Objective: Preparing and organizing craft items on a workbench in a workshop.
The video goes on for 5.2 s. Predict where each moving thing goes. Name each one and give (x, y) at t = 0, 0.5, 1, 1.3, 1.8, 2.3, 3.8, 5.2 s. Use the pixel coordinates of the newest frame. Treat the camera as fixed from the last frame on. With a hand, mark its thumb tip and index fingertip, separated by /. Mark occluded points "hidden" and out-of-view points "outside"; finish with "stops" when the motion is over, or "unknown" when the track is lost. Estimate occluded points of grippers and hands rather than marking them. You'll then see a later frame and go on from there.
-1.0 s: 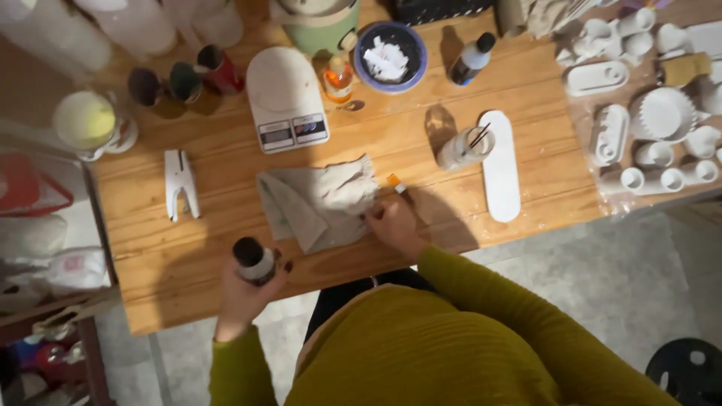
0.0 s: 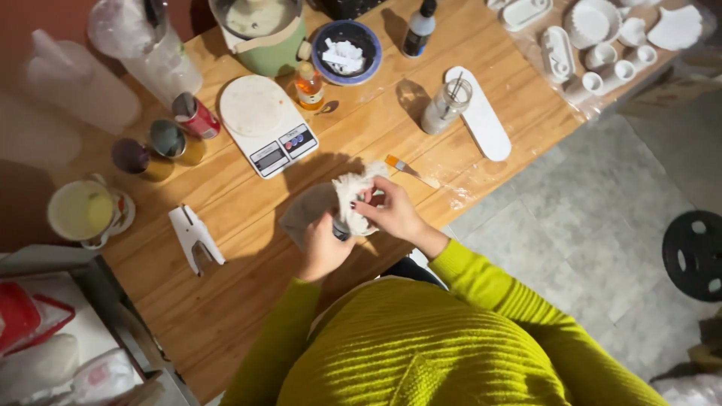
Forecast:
small clear bottle with black cap: (341, 228) (348, 230) (358, 228) (305, 231) (308, 214) (324, 211) hidden (347, 170)
off-white cloth rag: (347, 201) (349, 195) (351, 178) (353, 197) (348, 216) (373, 221) (358, 204) (311, 228)
left hand: (359, 232)/(346, 213) (361, 228)/(346, 208) (377, 227)/(359, 200) (348, 235)/(333, 221) (348, 218)/(334, 203) (334, 211)/(311, 196) (352, 200)/(336, 180) (362, 174)/(348, 155)
right hand: (363, 204)/(359, 194) (347, 201)/(368, 215) (354, 200)/(379, 205) (358, 202)/(359, 212) (352, 255)/(353, 221) (416, 193)/(395, 191) (333, 181)/(369, 197) (374, 240)/(378, 204)

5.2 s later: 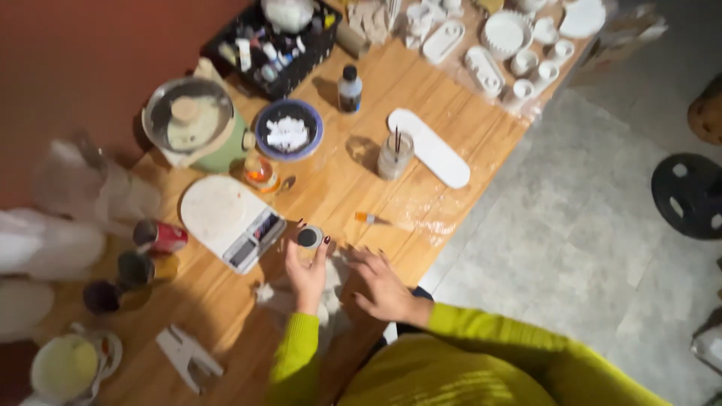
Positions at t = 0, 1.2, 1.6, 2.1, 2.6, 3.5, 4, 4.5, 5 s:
small clear bottle with black cap: (309, 241) (312, 200) stops
larger bottle with black cap and dark label: (350, 90) (353, 63) (364, 124) (396, 190) (383, 196) (415, 260) (326, 256) (330, 278) (361, 228)
glass jar with sticks: (395, 156) (395, 156) (395, 156) (395, 156) (395, 156) (395, 156) (395, 156) (393, 155) (363, 132)
left hand: (325, 242)/(305, 227) (358, 128)/(314, 102) (377, 124)/(341, 106) (418, 190)/(385, 170) (412, 195)/(381, 183) (428, 260)/(426, 233) (381, 264)/(354, 239) (364, 270)/(334, 255) (389, 225)/(358, 214)
right hand: (357, 300)/(349, 265) (354, 37)/(358, 28) (343, 93)/(393, 82) (389, 147)/(423, 144) (369, 159)/(402, 152) (397, 211)/(413, 197) (429, 129)/(433, 97) (388, 171)/(393, 141) (363, 152)/(365, 115)

